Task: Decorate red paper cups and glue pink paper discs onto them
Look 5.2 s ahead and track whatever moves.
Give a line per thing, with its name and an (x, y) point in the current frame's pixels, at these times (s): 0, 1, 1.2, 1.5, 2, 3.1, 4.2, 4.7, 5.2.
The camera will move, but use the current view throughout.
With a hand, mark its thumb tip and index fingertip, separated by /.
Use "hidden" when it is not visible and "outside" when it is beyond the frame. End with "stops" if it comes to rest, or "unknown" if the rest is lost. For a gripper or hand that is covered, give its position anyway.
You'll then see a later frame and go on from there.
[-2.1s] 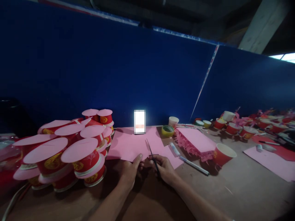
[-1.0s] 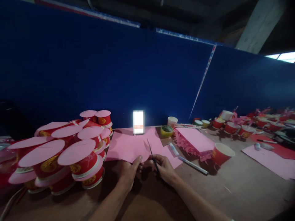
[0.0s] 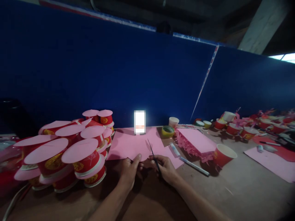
black-handled scissors: (153, 156) (154, 156) (154, 156) (154, 156) (154, 156) (158, 153) (157, 151) stops
right hand: (151, 161)/(149, 160) (152, 161)/(150, 159) (152, 160)/(149, 159) (152, 160)/(149, 159) (152, 161)/(149, 160) (155, 156)/(160, 157) unknown

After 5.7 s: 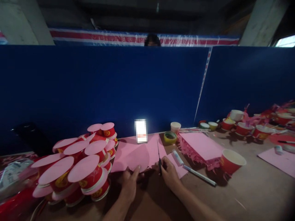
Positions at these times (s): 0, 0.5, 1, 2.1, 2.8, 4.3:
black-handled scissors: (160, 159) (160, 159) (160, 160) (155, 165) (153, 166) (152, 167)
right hand: (157, 163)/(163, 168) (158, 164)/(163, 167) (158, 164)/(162, 166) (152, 173)/(151, 167) (150, 174)/(149, 170) (150, 175)/(148, 171)

